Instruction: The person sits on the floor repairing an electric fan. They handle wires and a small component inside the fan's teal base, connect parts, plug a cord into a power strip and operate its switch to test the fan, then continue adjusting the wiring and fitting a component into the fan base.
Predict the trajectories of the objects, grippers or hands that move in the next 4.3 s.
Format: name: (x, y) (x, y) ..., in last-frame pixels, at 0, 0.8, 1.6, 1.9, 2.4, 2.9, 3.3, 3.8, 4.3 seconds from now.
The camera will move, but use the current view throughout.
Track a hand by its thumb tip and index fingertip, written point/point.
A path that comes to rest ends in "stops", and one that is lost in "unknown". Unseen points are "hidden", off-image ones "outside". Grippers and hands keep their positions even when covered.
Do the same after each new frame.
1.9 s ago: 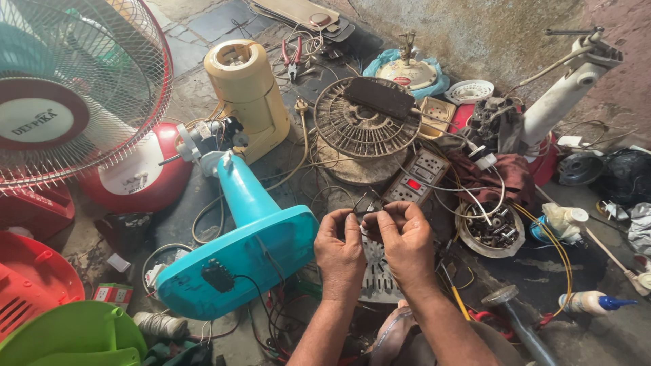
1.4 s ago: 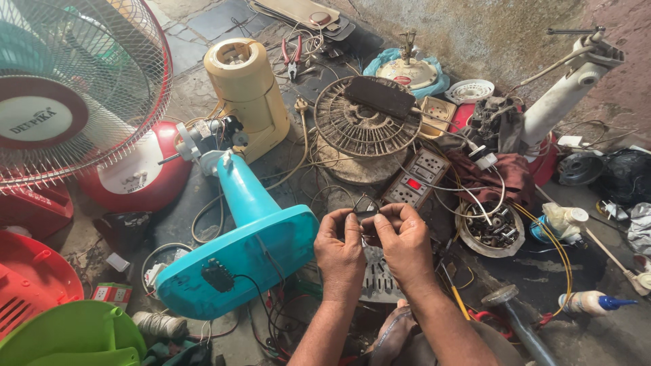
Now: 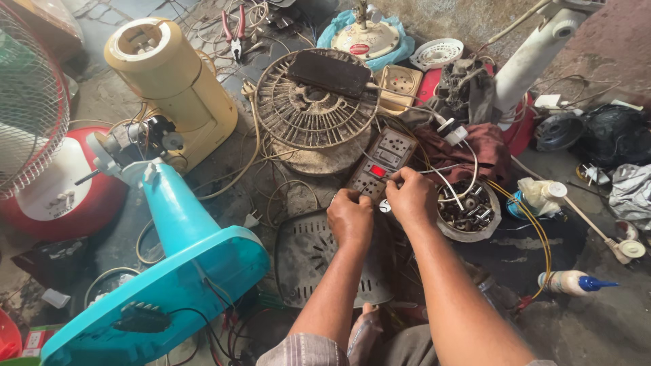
right hand: (389, 182)/(395, 181) (380, 183)/(385, 180) (383, 181)/(387, 180) (384, 181)/(388, 181) (380, 180)/(383, 177) (387, 178)/(390, 178) (382, 184)/(387, 181) (381, 178)/(385, 176) (376, 178)/(379, 175)

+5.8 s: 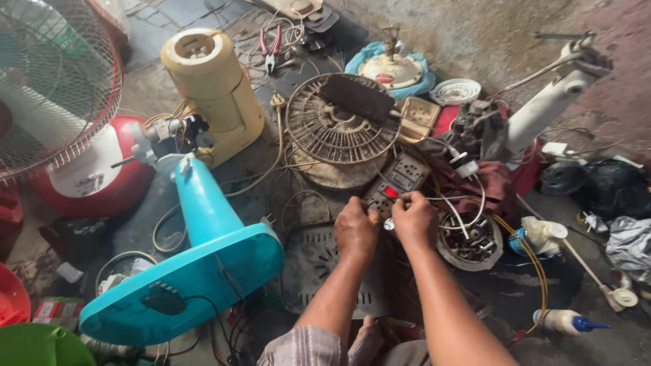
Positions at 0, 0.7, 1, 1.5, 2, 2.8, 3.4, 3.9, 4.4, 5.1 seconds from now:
right hand: (397, 198)/(402, 198) (397, 199)/(399, 200) (392, 204)/(397, 203) (390, 196)/(394, 196) (388, 199)/(390, 196) (396, 199)/(398, 199) (389, 204)/(393, 203) (390, 203)/(393, 201) (385, 201)/(389, 199) (390, 203)/(394, 201)

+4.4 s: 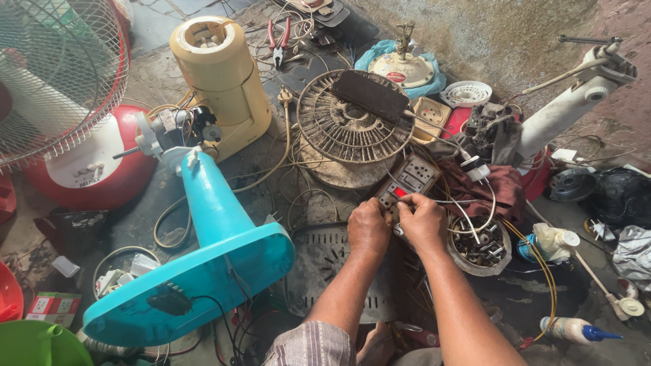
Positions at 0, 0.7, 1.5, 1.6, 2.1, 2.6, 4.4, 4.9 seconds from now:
small white capacitor with dark leads: (398, 229) (399, 229) (399, 227) (399, 227) (388, 226) (332, 294) (266, 358) (266, 358)
left hand: (386, 213)/(380, 211) (392, 217)/(382, 211) (387, 210)/(380, 208) (386, 210)/(380, 209) (373, 212)/(367, 212) (286, 351)/(289, 327) unknown
right hand: (399, 203)/(402, 201) (404, 205)/(407, 203) (401, 201)/(404, 199) (401, 201)/(404, 199) (398, 207)/(396, 204) (348, 328)/(337, 289) outside outside/(495, 365)

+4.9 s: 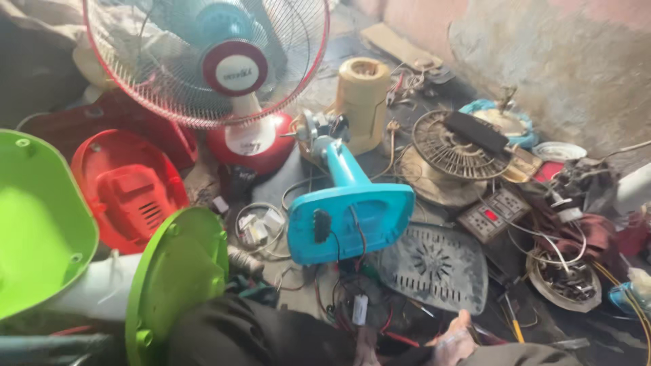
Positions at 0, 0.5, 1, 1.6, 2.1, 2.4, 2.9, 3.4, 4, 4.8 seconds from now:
white cylindrical capacitor with white leads: hidden hidden hidden hidden hidden hidden (441, 341) (480, 241) (503, 234) hidden
right hand: (590, 352)/(589, 341) (589, 342)/(588, 332) (431, 281)/(432, 267) (388, 312)/(382, 299) (391, 314)/(386, 302) (390, 311)/(386, 302) (457, 293)/(440, 289) (499, 230)/(491, 234) (509, 216)/(512, 221) (503, 218)/(506, 220)

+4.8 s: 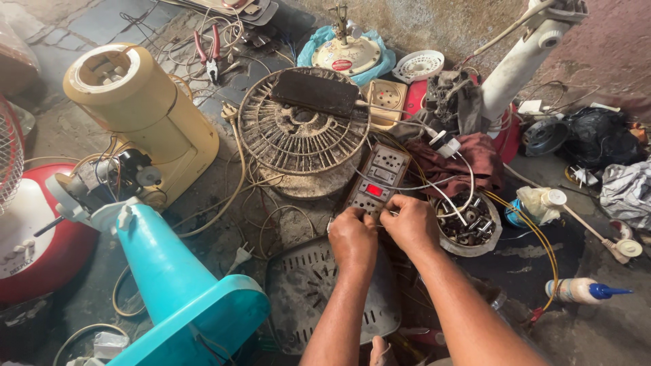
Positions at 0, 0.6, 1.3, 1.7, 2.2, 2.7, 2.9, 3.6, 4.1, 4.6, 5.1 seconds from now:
white cylindrical capacitor with white leads: hidden hidden hidden hidden hidden hidden hidden (392, 236) (362, 296) outside outside
left hand: (365, 214)/(362, 211) (363, 215)/(359, 211) (359, 214)/(355, 210) (365, 220)/(362, 220) (373, 222)/(370, 221) (363, 217)/(362, 210) (363, 214)/(360, 209) (361, 209)/(365, 198) (380, 304)/(345, 283) outside outside
right hand: (382, 210)/(386, 210) (383, 205)/(389, 206) (379, 209)/(386, 210) (382, 209)/(390, 210) (379, 212)/(386, 211) (379, 207)/(387, 209) (377, 208)/(385, 210) (404, 202)/(401, 209) (404, 252)/(378, 243) outside/(346, 365) (366, 361)/(343, 363)

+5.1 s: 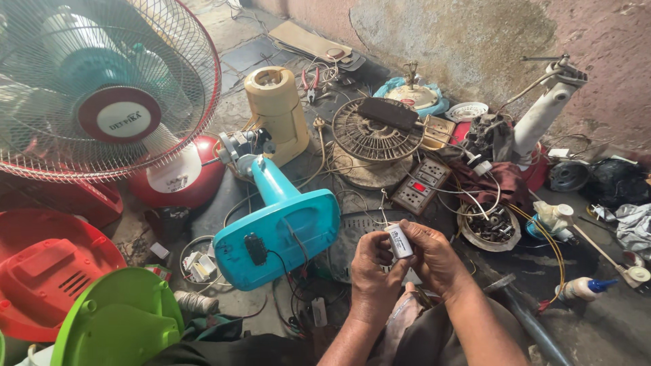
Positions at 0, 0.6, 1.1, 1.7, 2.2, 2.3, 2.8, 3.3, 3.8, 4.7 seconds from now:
white cylindrical capacitor with white leads: (400, 241) (394, 240) (359, 284) hidden hidden hidden hidden hidden hidden hidden
red and black wires of the teal fan: (303, 277) (303, 277) (303, 277) (296, 278) (301, 279) (302, 279) (306, 273) (315, 265) (320, 267) (312, 269)
left hand: (409, 260)/(390, 237) (406, 257)/(384, 237) (343, 270)/(337, 266) (256, 273)/(261, 271) (254, 277)/(262, 266) (257, 278)/(265, 268) (276, 275)/(274, 274) (292, 258)/(301, 258) (297, 264)/(308, 263) (268, 267)/(273, 263)
right hand: (408, 223)/(393, 229) (401, 222)/(388, 230) (356, 271)/(349, 281) (323, 298)/(325, 297) (304, 282)/(307, 280) (316, 274)/(319, 274) (315, 264)/(315, 264) (308, 270)/(307, 262) (313, 267)/(315, 265) (316, 264)/(318, 263)

